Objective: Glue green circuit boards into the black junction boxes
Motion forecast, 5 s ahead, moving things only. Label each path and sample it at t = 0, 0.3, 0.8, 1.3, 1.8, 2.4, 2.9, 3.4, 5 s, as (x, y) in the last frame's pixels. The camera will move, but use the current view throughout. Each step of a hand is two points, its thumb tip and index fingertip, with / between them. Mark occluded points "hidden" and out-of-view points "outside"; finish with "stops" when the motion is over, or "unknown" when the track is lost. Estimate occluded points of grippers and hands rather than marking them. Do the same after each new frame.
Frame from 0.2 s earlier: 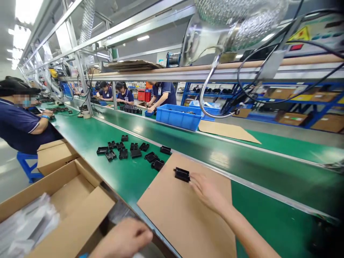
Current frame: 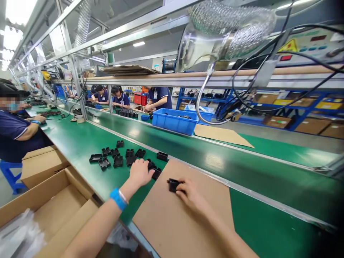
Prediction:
black junction box: (174, 185) (171, 191) (171, 191) (171, 191) (171, 191) (171, 191) (185, 225) (210, 253) (200, 242)
black junction box: hidden hidden hidden (157, 167) (163, 182) (178, 200) (184, 210) (203, 228) (195, 217)
black junction box: (162, 156) (162, 156) (149, 159) (154, 156) (161, 173) (177, 184) (187, 195) (210, 211) (205, 200)
black junction box: (155, 173) (155, 172) (146, 184) (147, 178) (146, 167) (171, 169) (195, 187) (209, 200) (205, 192)
black junction box: (150, 165) (153, 163) (144, 169) (144, 165) (143, 156) (170, 158) (195, 174) (211, 187) (207, 186)
left hand: (153, 174)/(149, 171) (153, 168)/(150, 168) (141, 178)/(142, 179) (140, 171)/(142, 172) (142, 162)/(142, 163) (168, 163)/(167, 164) (195, 179)/(193, 178) (210, 190)/(207, 189) outside
right hand: (179, 190)/(176, 193) (168, 166)/(168, 167) (153, 162)/(154, 162) (154, 157)/(155, 156) (162, 168)/(166, 169) (178, 187)/(179, 192) (188, 220)/(182, 201) (204, 236)/(208, 235) outside

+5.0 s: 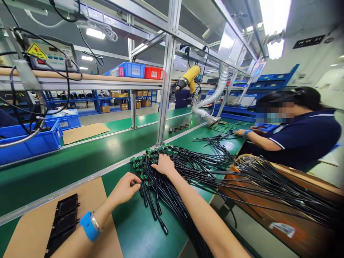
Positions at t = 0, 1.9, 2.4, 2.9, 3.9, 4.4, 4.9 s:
green circuit board with black cables: hidden (150, 182) (84, 196) (44, 232) hidden hidden hidden
green circuit board with black cables: hidden (136, 180) (72, 198) (48, 248) (68, 233) (70, 225) (58, 238)
green circuit board with black cables: hidden (122, 181) (50, 190) outside outside (75, 246) outside
green circuit board with black cables: hidden (103, 178) (1, 196) outside outside outside hidden
green circuit board with black cables: hidden (84, 174) outside outside hidden hidden hidden
left hand: (139, 185)/(140, 184) (80, 224)/(110, 193) (61, 254)/(98, 217) outside unknown
right hand: (156, 159)/(160, 156) (169, 168)/(184, 186) (109, 175)/(124, 189) (164, 156)/(162, 160) (64, 251)/(76, 231) (65, 232)/(66, 232) (62, 241)/(64, 229)

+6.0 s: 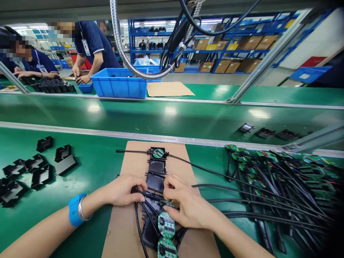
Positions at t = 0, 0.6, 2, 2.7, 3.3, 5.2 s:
green circuit board with black cables: (168, 205) (157, 167) (156, 161) stops
green circuit board with black cables: (167, 225) (167, 225) (167, 256) (151, 205) (151, 197) (156, 181)
left hand: (145, 198)/(146, 194) (141, 174)/(143, 173) (140, 214)/(141, 215) (118, 192)/(115, 198) (118, 194)/(119, 195) unknown
right hand: (167, 207)/(170, 203) (170, 178)/(167, 177) outside/(172, 255) (167, 208)/(162, 204) (169, 201)/(165, 203) unknown

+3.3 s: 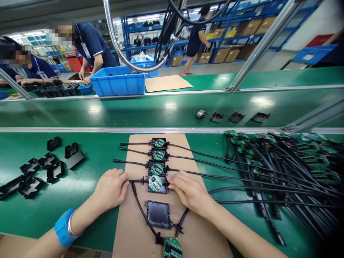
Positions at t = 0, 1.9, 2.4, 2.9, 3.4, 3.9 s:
green circuit board with black cables: (156, 183) (160, 172) stops

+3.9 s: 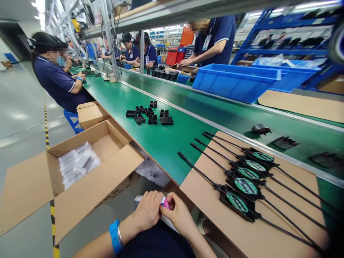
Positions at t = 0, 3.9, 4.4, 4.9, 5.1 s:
pink and white glue carton: (161, 202) (147, 198) hidden hidden hidden
white glue tube: hidden hidden hidden (198, 252) (184, 232)
left hand: (158, 210)/(163, 201) (161, 183)/(162, 190) unknown

